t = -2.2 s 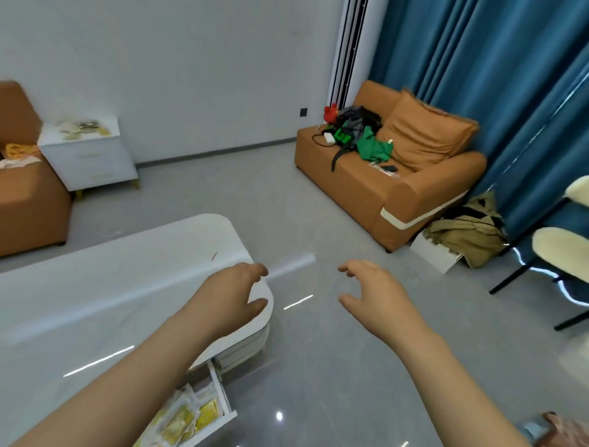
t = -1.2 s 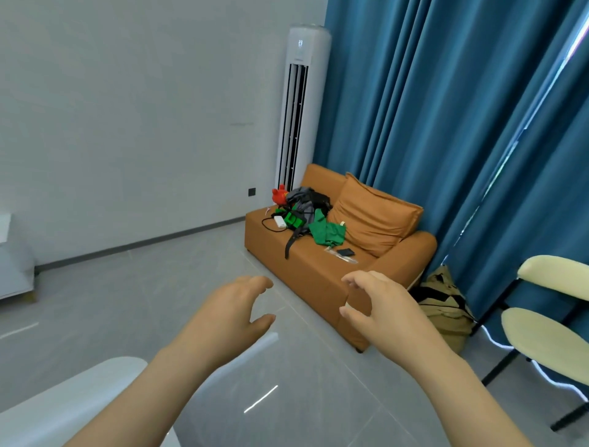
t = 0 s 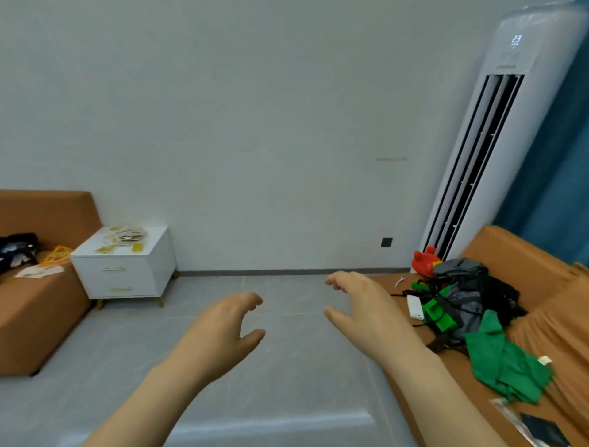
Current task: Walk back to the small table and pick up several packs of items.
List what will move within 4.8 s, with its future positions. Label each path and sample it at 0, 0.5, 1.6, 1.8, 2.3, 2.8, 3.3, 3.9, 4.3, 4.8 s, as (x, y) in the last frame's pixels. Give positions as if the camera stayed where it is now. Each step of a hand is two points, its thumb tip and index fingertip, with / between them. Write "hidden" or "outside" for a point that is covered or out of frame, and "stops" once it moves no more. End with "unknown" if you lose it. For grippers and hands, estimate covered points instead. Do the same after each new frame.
left hand: (269, 324)/(266, 292) (264, 233)/(259, 218) (150, 191)/(142, 183) (135, 188)/(129, 181) (110, 184)/(104, 181) (79, 187)/(77, 185) (85, 192)/(84, 192) (101, 221)/(97, 223) (109, 233)/(101, 238) (115, 236)/(107, 241)
right hand: (326, 303)/(324, 276) (293, 221)/(290, 208) (179, 182)/(175, 176) (166, 182)/(163, 177) (145, 182)/(142, 179) (122, 186)/(124, 185) (127, 195)/(131, 195) (134, 214)/(140, 217) (135, 227)/(149, 231) (132, 231)/(140, 232)

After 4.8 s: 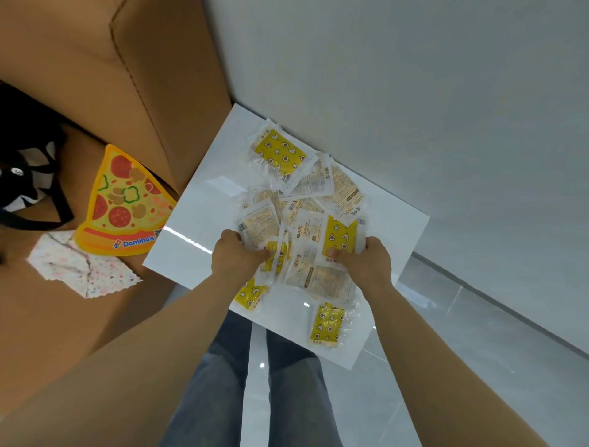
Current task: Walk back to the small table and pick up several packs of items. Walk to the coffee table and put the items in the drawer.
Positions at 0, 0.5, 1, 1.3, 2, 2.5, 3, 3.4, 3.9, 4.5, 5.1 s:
bunch of yellow and white packets: (265, 241) (269, 240) (247, 234) (250, 229) hidden hidden hidden hidden hidden hidden hidden
bunch of yellow and white packets: (333, 245) (339, 245) (351, 231) (379, 231) hidden hidden hidden hidden hidden hidden hidden
left hand: (273, 247)/(245, 238) (273, 244)/(263, 234) (230, 222)/(214, 221) (224, 216)/(206, 216) unknown
right hand: (329, 248)/(351, 246) (341, 245)/(356, 244) (350, 235)/(363, 229) (373, 240)/(391, 232) unknown

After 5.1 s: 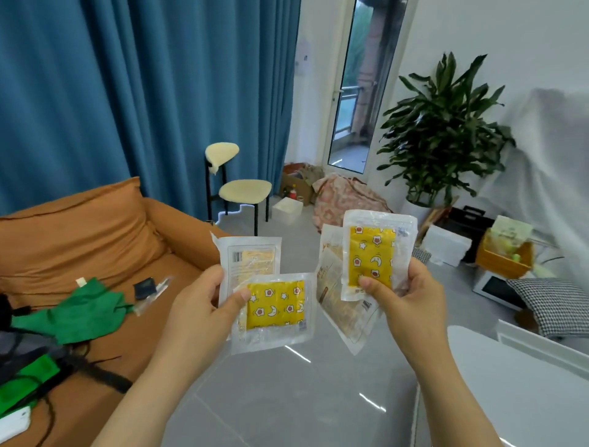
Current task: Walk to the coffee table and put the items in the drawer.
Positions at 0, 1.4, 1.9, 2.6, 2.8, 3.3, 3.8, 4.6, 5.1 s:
bunch of yellow and white packets: (269, 297) (419, 209) (429, 202) (469, 204) (478, 206) (506, 205) (562, 222) outside outside
bunch of yellow and white packets: (364, 271) (462, 235) (461, 230) (499, 232) (507, 234) (528, 233) (583, 262) outside outside
left hand: (246, 287)/(250, 277) (414, 201)/(415, 201) (427, 195)/(429, 196) (469, 200)/(471, 199) (479, 200)/(480, 202) (510, 200)/(513, 202) (568, 218)/(569, 219) outside outside
right hand: (360, 281)/(374, 258) (457, 224)/(468, 217) (457, 217)/(469, 214) (498, 221)/(508, 218) (506, 221)/(516, 221) (528, 220)/(540, 221) (585, 248)/outside outside outside

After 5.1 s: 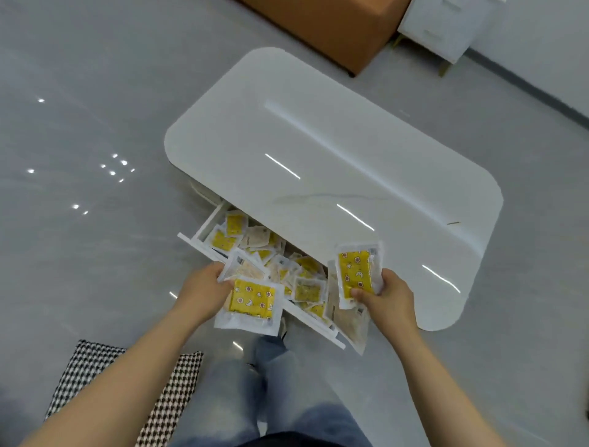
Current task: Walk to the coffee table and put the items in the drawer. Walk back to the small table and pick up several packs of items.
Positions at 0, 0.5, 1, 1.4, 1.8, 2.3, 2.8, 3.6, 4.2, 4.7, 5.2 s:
bunch of yellow and white packets: (250, 293) (258, 260) (255, 247) (245, 242) hidden hidden hidden hidden hidden hidden hidden
bunch of yellow and white packets: (354, 286) (335, 271) (308, 271) (281, 264) (273, 257) (268, 263) (268, 263) hidden hidden hidden hidden
left hand: (230, 278)/(235, 273) (244, 254)/(246, 253) (246, 243)/(244, 244) (227, 245)/(225, 236) (213, 241)/(214, 232) (228, 228)/(231, 220) (268, 215)/(278, 204) outside unknown
right hand: (353, 291)/(364, 284) (333, 272)/(341, 265) (304, 269)/(313, 261) (277, 260)/(286, 255) (274, 262)/(280, 262) (286, 269)/(295, 259) (333, 277)/(343, 259) outside unknown

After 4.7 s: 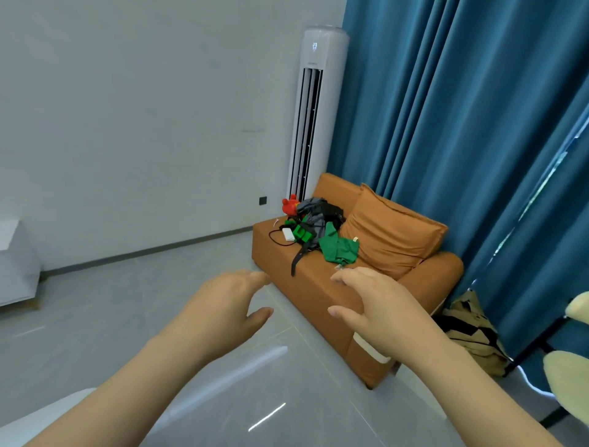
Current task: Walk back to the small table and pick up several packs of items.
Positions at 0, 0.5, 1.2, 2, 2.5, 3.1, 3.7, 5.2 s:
left hand: (282, 296)/(283, 262) (264, 232)/(257, 216) (136, 187)/(129, 178) (65, 169)/(54, 164) outside outside outside outside
right hand: (325, 304)/(325, 272) (293, 227)/(288, 210) (164, 186)/(160, 177) (90, 161)/(84, 156) (24, 164)/(19, 160) outside outside outside

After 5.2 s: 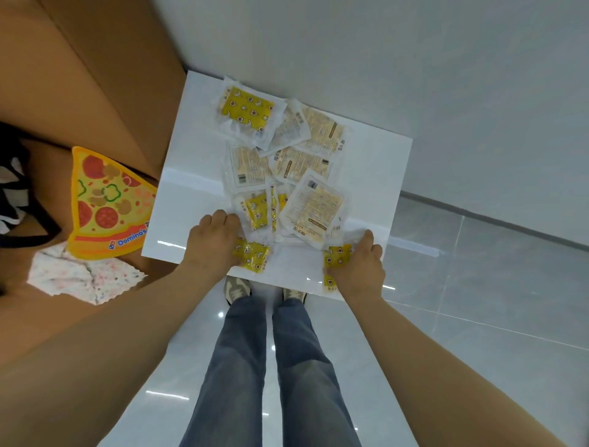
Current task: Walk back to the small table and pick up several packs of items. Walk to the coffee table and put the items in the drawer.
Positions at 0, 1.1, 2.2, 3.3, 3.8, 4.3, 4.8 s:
fanned bunch of yellow and white packets: (250, 255) (249, 176) (232, 207) outside hidden hidden hidden
stack of yellow and white packets: (338, 265) (306, 212) (282, 229) (534, 207) hidden hidden hidden
left hand: (234, 282)/(226, 245) (256, 180)/(230, 165) (240, 204)/(229, 196) unknown
right hand: (323, 264)/(363, 234) (300, 206)/(342, 185) (288, 220)/(297, 215) unknown

